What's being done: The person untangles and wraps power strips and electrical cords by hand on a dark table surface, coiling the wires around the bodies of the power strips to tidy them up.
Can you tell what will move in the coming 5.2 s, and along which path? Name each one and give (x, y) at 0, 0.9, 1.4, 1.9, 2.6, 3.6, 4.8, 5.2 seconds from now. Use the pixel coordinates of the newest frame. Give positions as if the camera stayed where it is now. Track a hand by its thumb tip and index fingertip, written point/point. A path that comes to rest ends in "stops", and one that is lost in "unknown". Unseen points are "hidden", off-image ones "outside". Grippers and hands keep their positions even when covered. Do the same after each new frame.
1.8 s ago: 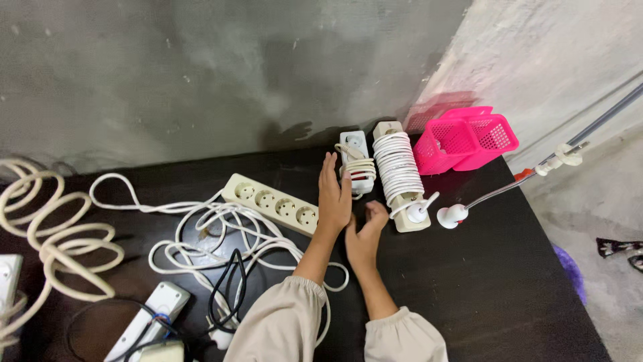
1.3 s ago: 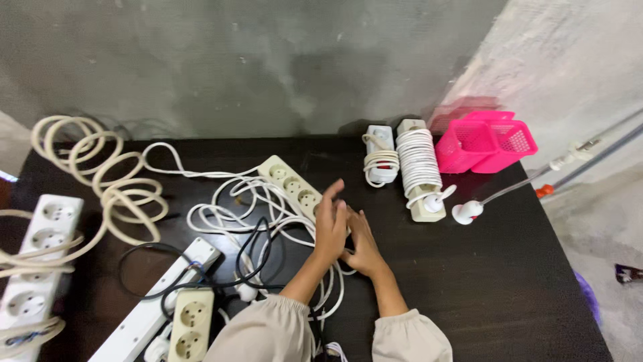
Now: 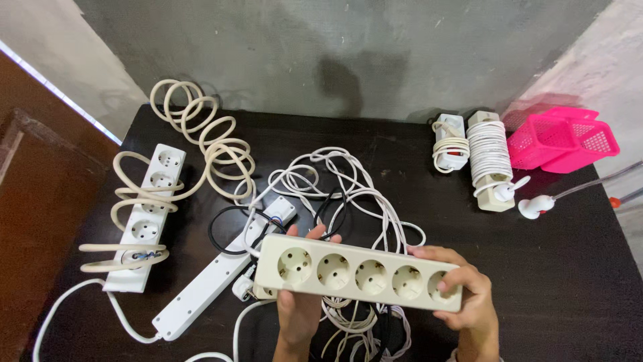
cream five-socket power strip with white cord: (362, 275) (354, 258) (385, 270) (344, 258) (365, 265) (343, 255) (353, 247) (352, 248)
left hand: (284, 289)/(295, 228) (307, 277)/(298, 231) (348, 284)/(337, 236) (310, 278)/(296, 234) (332, 277)/(320, 235) (334, 265)/(319, 237) (224, 291)/(229, 262) (229, 285)/(239, 250)
right hand: (432, 312)/(442, 288) (356, 295)/(376, 238) (352, 320)/(369, 247) (379, 270)/(395, 226) (350, 285)/(375, 238) (348, 294)/(374, 268) (358, 281)/(375, 265) (358, 281)/(377, 264)

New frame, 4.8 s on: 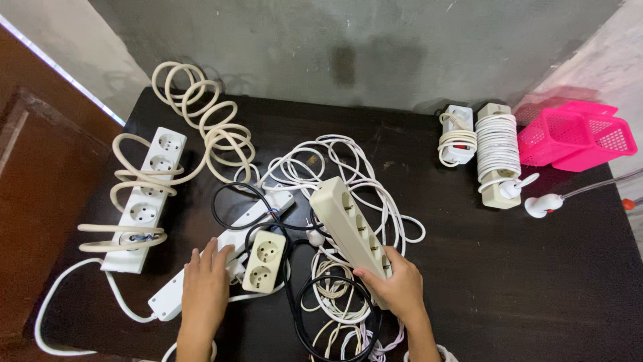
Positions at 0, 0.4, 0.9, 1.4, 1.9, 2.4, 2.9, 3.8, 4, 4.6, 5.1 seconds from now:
cream five-socket power strip with white cord: (354, 236) (352, 237) (351, 238) (352, 238) (346, 237) (350, 260) (384, 274) (412, 267) (406, 256) (393, 241) (400, 268)
left hand: (222, 275)/(227, 247) (227, 269)/(238, 235) (213, 244)/(223, 230) (216, 244)/(225, 229) (230, 255)/(229, 230) (281, 259)/(262, 217) (321, 265)/(327, 246) (378, 298)/(384, 280) (373, 286)/(377, 270) (365, 270)/(358, 245) (343, 257)/(330, 240)
right hand: (355, 270)/(374, 255) (355, 270)/(376, 254) (354, 270)/(375, 256) (354, 270)/(376, 257) (349, 278)/(374, 257) (352, 290)/(382, 260) (367, 278)/(399, 256) (389, 268)/(418, 250) (386, 268)/(416, 249) (383, 262)/(417, 244) (384, 273)/(420, 254)

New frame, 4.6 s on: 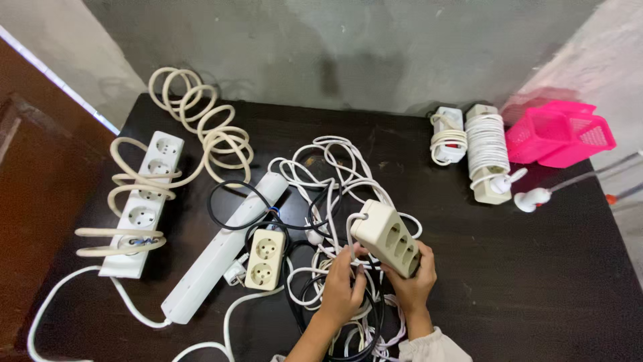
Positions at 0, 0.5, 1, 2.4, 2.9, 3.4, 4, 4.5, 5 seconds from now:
cream five-socket power strip with white cord: (388, 239) (396, 265) (429, 251) (392, 250) (461, 241) (419, 255) (376, 253) (360, 189) (375, 207)
left hand: (361, 269)/(354, 243) (340, 256)/(328, 239) (320, 258)/(306, 237) (343, 263)/(349, 250) (251, 247)/(265, 238) (324, 261)/(307, 231) (353, 243)/(365, 231) (346, 207)/(342, 195) (358, 228)/(351, 214)
right hand: (379, 260)/(412, 241) (380, 271)/(415, 252) (402, 277)/(429, 255) (405, 294)/(368, 247) (461, 271)/(434, 238) (402, 314)/(398, 251) (378, 313)/(366, 246) (373, 231)/(393, 187) (373, 223)/(395, 199)

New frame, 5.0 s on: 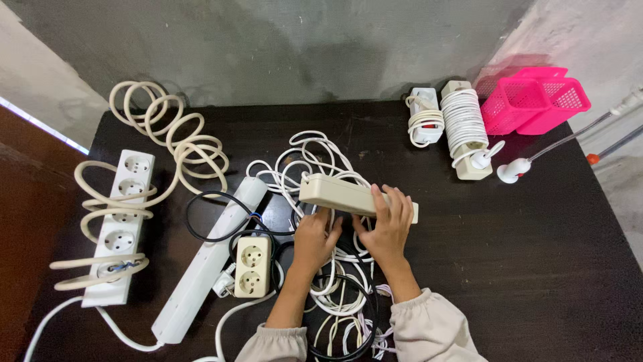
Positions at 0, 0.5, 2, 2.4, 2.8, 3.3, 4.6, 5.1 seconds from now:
cream five-socket power strip with white cord: (356, 198) (344, 204) (399, 198) (363, 227) (344, 304) (351, 327) (351, 258) (353, 298)
left hand: (341, 221)/(332, 208) (345, 237)/(330, 212) (369, 272)/(363, 252) (358, 263)/(354, 255) (347, 243)/(334, 221) (353, 245)/(376, 221) (336, 247)/(334, 238) (321, 194)/(315, 190)
right hand: (356, 214)/(374, 188) (363, 217)/(373, 200) (487, 241)/(474, 216) (454, 232)/(425, 218) (424, 264)/(396, 242) (426, 291)/(395, 263) (440, 237)/(408, 226) (442, 258)/(411, 237)

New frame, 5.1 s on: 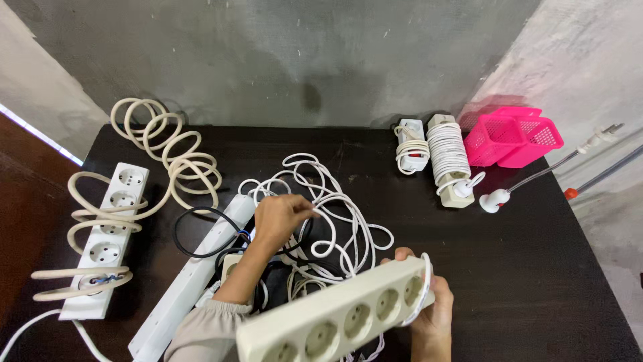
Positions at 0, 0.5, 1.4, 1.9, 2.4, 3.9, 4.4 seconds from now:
cream five-socket power strip with white cord: (342, 317) (360, 326) (351, 316) (327, 305) (316, 298) (338, 276) (394, 273)
left hand: (315, 214)/(309, 211) (320, 205)/(311, 203) (270, 238)/(284, 240) (397, 324)/(381, 253) (355, 291)/(360, 247) (366, 262)/(357, 227) (354, 302)/(327, 277)
right hand: (427, 278)/(398, 258) (398, 283)/(368, 274) (422, 276)/(403, 258) (382, 277)/(374, 258) (374, 274)/(366, 257) (381, 278)/(381, 253) (433, 283)/(445, 257)

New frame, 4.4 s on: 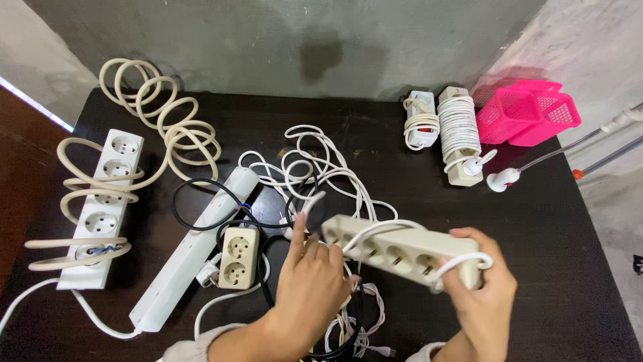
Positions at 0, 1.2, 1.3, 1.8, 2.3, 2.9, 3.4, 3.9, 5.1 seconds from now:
cream five-socket power strip with white cord: (398, 251) (372, 217) (372, 217) (358, 223) (340, 220) (324, 245) (328, 236) (335, 237) (341, 272)
left hand: (355, 279)/(328, 253) (404, 300)/(415, 295) (405, 306)/(417, 295) (400, 289)/(405, 277) (377, 257)/(377, 244) (353, 249)/(350, 235) (364, 257)/(358, 244) (354, 315)/(355, 300) (364, 249)/(368, 220)
right hand: (439, 263)/(452, 236) (433, 231)/(438, 219) (433, 231)/(439, 219) (429, 230)/(421, 220) (416, 228)/(402, 219) (399, 234)/(388, 223) (402, 229)/(394, 219) (407, 230)/(398, 220) (394, 257)/(383, 228)

